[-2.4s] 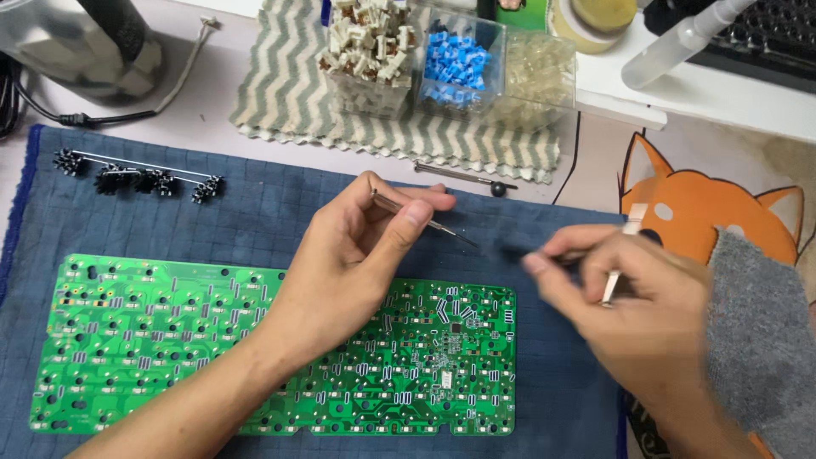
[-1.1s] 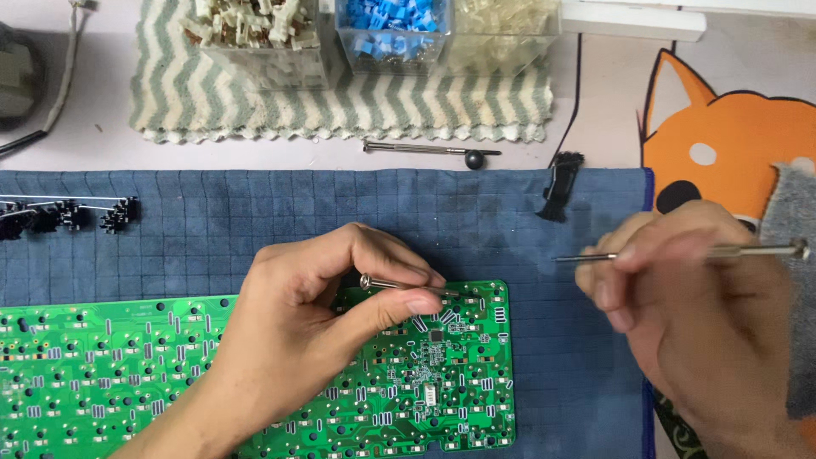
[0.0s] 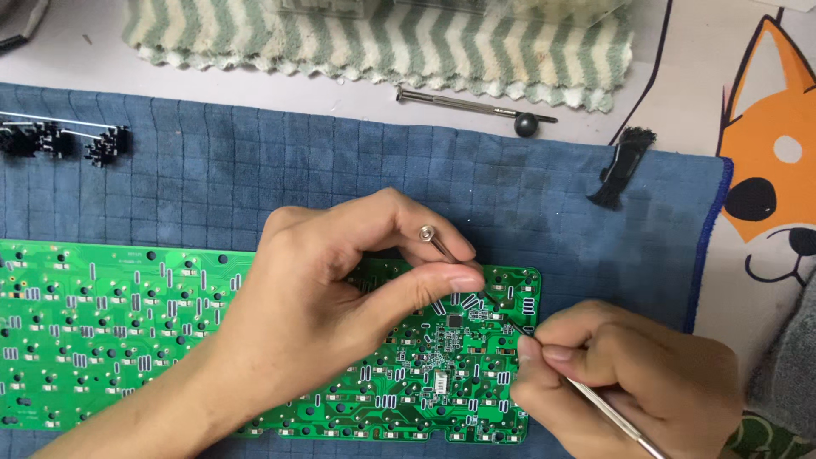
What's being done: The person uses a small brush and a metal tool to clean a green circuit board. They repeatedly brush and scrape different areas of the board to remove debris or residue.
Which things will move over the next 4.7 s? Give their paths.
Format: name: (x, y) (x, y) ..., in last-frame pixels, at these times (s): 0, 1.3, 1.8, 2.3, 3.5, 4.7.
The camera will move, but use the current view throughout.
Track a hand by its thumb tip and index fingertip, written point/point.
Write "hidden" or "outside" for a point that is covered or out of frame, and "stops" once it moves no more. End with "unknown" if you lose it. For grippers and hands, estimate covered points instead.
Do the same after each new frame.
long silver flathead screwdriver: (589, 394) (575, 386) stops
right hand: (525, 338)/(595, 385) (520, 332)/(574, 362) (525, 328)/(565, 364) (523, 331)/(560, 366) (521, 329)/(561, 369) (519, 335)/(562, 361)

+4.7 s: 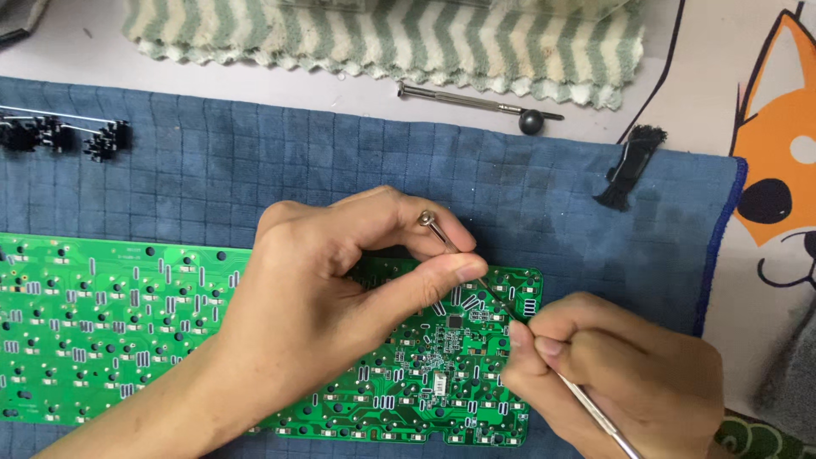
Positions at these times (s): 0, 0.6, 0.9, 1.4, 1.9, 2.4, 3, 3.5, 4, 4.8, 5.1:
small silver precision screwdriver: (456, 251) (457, 251) (455, 250) (455, 254) (457, 254) (457, 254) (460, 255) (453, 262) (435, 253) (453, 249) (459, 251)
long silver flathead screwdriver: (575, 390) (573, 394) (575, 392) (574, 395) (574, 393) (573, 393) outside outside (628, 416) (775, 305) outside
small black frayed brush scrap: (630, 167) (630, 167) (630, 167) (630, 167) (630, 167) (630, 167) (630, 167) (726, 211) (526, 335) (621, 232) (610, 230)
left hand: (477, 271)/(456, 264) (478, 270)/(457, 263) (478, 272)/(454, 261) (478, 275)/(454, 263) (480, 275)/(450, 266) (478, 274)/(454, 266) (478, 270)/(462, 267) (472, 283)/(461, 262) (457, 274)/(451, 249) (466, 260)/(471, 256) (474, 264)/(457, 273)
right hand: (522, 334)/(566, 361) (532, 330)/(572, 371) (526, 331)/(573, 373) (522, 334)/(565, 368) (522, 324)/(560, 362) (523, 331)/(562, 363) (725, 171)/(727, 164) (702, 237)/outside (516, 364)/(623, 442) (627, 238)/(746, 349) outside/(695, 316)

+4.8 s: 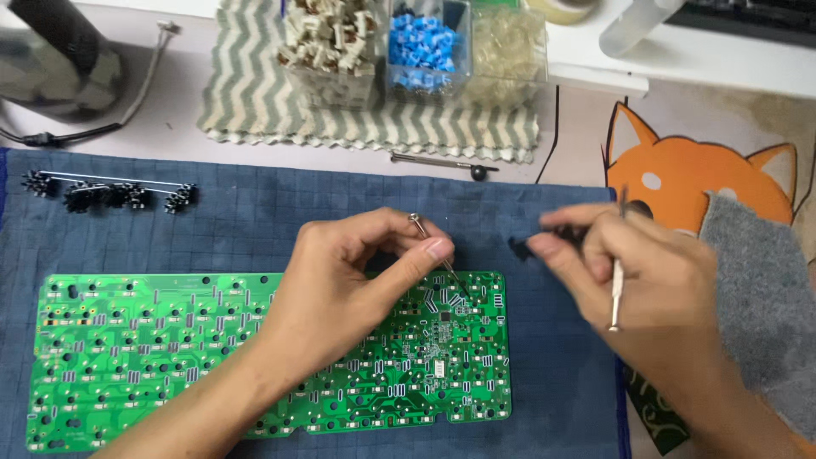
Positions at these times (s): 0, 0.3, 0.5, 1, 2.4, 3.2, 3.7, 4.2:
long silver flathead screwdriver: (618, 261) (660, 299) (594, 321) (561, 346) (522, 359) stops
left hand: (444, 251)/(447, 253) (449, 255)/(439, 264) (452, 256)/(441, 263) (448, 257)/(433, 261) stops
right hand: (540, 238)/(610, 288) (731, 267)/(585, 280) (549, 277)/(543, 264) (503, 334)/(534, 320) (477, 335)/(518, 337) (477, 337)/(520, 346) (482, 330)/(516, 347) (482, 332)/(519, 344)

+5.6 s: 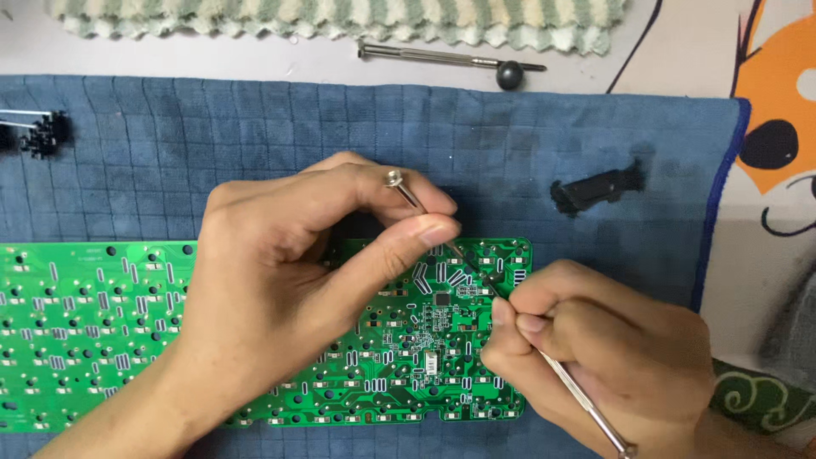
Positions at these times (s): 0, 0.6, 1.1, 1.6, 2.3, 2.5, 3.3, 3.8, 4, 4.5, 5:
small silver precision screwdriver: (428, 218) (433, 220) (438, 216) (416, 197) (383, 184) (376, 180) (375, 188) (408, 220) (411, 225) (412, 241) (410, 241)
long silver flathead screwdriver: (558, 368) (555, 370) (564, 371) outside (683, 436) (713, 407) outside (702, 302) (675, 330) (602, 373) (596, 348)
small black frayed brush scrap: (597, 190) (597, 190) (597, 190) (597, 190) (538, 281) (574, 265) (550, 193) stops
left hand: (450, 233)/(422, 239) (451, 233)/(425, 236) (458, 230)/(428, 241) (415, 185)/(436, 195) (339, 141)/(405, 146) (324, 139)/(398, 145) (352, 164)/(354, 179) (419, 237)/(405, 232) (432, 248)/(414, 243) (435, 265)/(416, 253) (433, 264)/(420, 248)
right hand: (508, 302)/(551, 341) (510, 296)/(549, 341) (499, 296)/(565, 353) outside/(731, 164) (524, 358)/outside (547, 310)/outside (809, 226)/(779, 316) (602, 283)/(644, 279) (575, 301)/(643, 318) (516, 321)/(577, 368) (504, 319)/(556, 361)

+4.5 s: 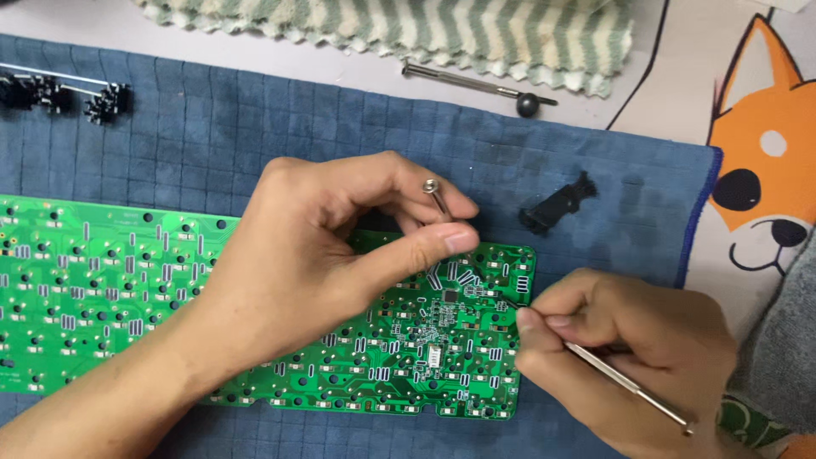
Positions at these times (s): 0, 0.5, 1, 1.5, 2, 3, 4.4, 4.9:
long silver flathead screwdriver: (597, 363) (592, 341) (593, 335) (598, 335) (599, 333) (595, 338) (585, 340) (588, 342)
left hand: (469, 243)/(451, 233) (469, 241)/(456, 229) (472, 233)/(461, 219) (472, 235)/(453, 219) (472, 235)/(456, 220) (474, 235)/(449, 228) (469, 236)/(458, 225) (474, 237)/(456, 225)
right hand: (521, 315)/(575, 359) (510, 313)/(555, 352) (510, 310)/(597, 312) (514, 304)/(595, 308) (520, 310)/(602, 309) (517, 307)/(599, 314) (505, 312)/(590, 313) (504, 313)/(586, 316)

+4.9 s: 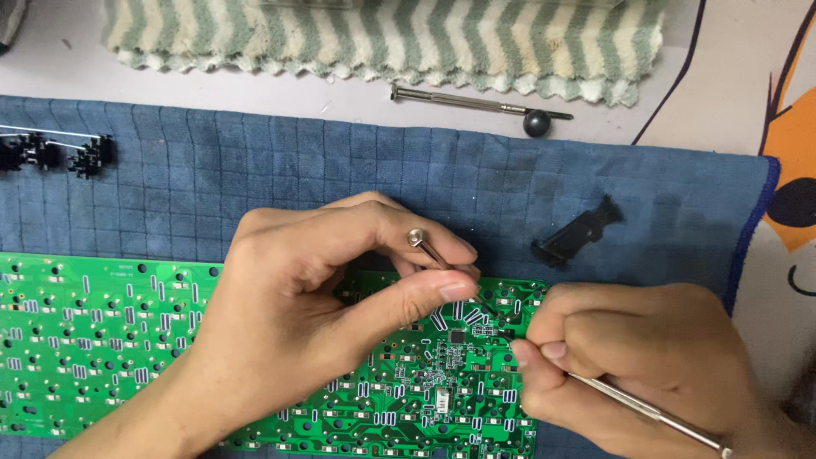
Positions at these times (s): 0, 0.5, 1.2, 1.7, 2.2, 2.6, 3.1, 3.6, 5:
small silver precision screwdriver: (450, 270) (440, 263) (430, 271) (421, 263) (428, 258) (427, 255) (420, 258) (406, 269) (409, 266)
long silver flathead screwdriver: (615, 394) (626, 383) (606, 375) (610, 373) (606, 385) (610, 388) (652, 391) (598, 402) (595, 395)
left hand: (472, 293)/(452, 278) (458, 286)/(442, 272) (422, 261)/(406, 264) (418, 250)/(392, 254) (426, 248)/(408, 258) (423, 246)/(401, 256) (422, 253)/(396, 256) (405, 267)/(403, 268) (408, 265)/(401, 267)
right hand: (518, 352)/(611, 365) (527, 348)/(635, 375) (518, 345)/(616, 356) (516, 347)/(614, 359) (509, 343)/(598, 369) (517, 343)/(596, 359) (510, 364)/(596, 392) (504, 363)/(586, 387) (494, 348)/(582, 385)

